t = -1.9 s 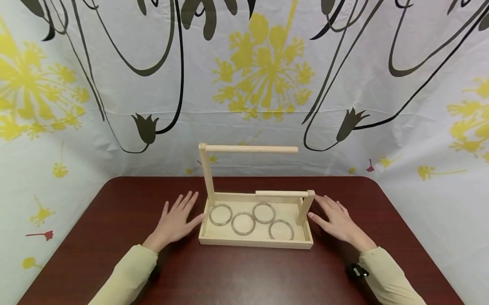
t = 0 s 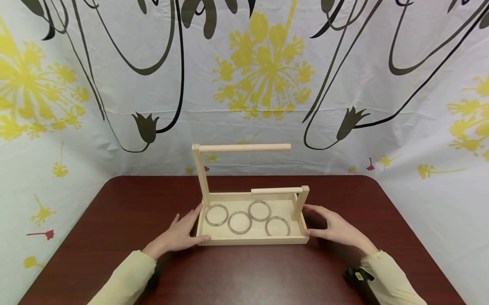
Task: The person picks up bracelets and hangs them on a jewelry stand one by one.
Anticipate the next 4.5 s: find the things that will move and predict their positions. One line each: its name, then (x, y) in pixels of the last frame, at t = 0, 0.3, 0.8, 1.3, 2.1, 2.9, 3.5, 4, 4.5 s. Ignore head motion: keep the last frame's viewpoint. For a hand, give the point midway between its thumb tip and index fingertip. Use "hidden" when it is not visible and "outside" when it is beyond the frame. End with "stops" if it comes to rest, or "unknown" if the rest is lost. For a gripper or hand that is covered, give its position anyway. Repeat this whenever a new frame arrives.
right hand: (308, 219) (309, 223) (294, 223) (277, 223) (255, 223) (241, 219) (239, 221) stops

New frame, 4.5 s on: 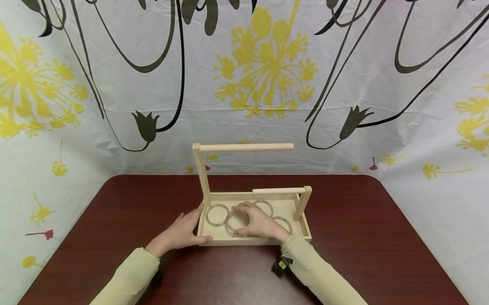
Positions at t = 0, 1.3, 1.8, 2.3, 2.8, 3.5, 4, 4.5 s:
translucent pink bracelet: (237, 222) (233, 218) (237, 214) (257, 202) (272, 195) (289, 178) (297, 162) (292, 154)
right hand: (238, 221) (231, 217) (236, 214) (257, 198) (273, 194) (290, 176) (298, 161) (294, 150)

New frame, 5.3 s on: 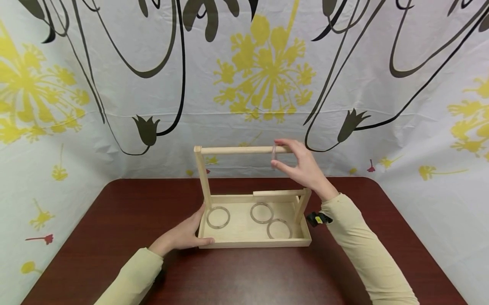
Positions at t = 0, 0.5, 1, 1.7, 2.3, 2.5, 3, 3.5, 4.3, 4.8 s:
translucent pink bracelet: (274, 155) (270, 155) (263, 156) (246, 157) (232, 157) (229, 157) stops
right hand: (278, 152) (274, 153) (265, 154) (249, 154) (234, 155) (231, 155) (230, 155) (232, 159) (239, 178) (231, 198)

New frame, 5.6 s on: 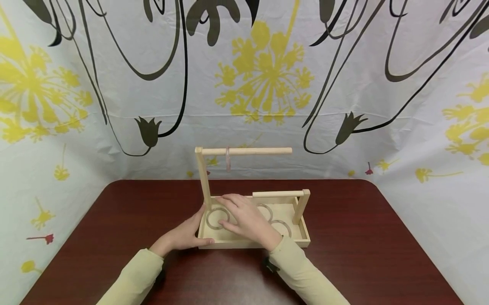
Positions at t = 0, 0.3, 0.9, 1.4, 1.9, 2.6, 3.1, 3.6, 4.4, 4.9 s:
right hand: (222, 209) (223, 211) (220, 213) (217, 215) (216, 218) (217, 219) (218, 218) stops

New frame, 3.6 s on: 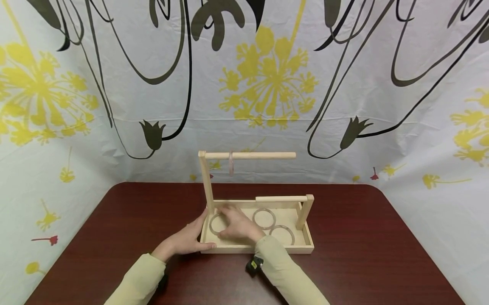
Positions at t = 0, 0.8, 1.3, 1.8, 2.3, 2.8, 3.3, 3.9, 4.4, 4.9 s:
translucent pink bracelet: (221, 223) (221, 220) (221, 220) (220, 219) (218, 216) (222, 212) (235, 203) (253, 193) (266, 185) (287, 171)
right hand: (222, 221) (223, 218) (222, 219) (220, 218) (219, 216) (224, 211) (236, 203) (255, 194) (269, 186) (291, 172)

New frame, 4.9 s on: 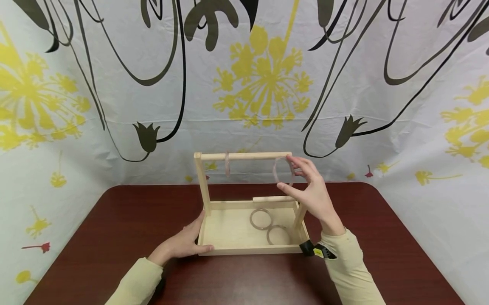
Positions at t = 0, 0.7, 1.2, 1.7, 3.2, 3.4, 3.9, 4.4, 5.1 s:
translucent pink bracelet: (283, 171) (291, 163) (283, 163) (277, 162) (264, 162) (260, 162) (253, 163) (244, 163) (244, 163)
right hand: (288, 171) (296, 163) (287, 161) (279, 161) (268, 161) (265, 162) (257, 162) (249, 162) (250, 162)

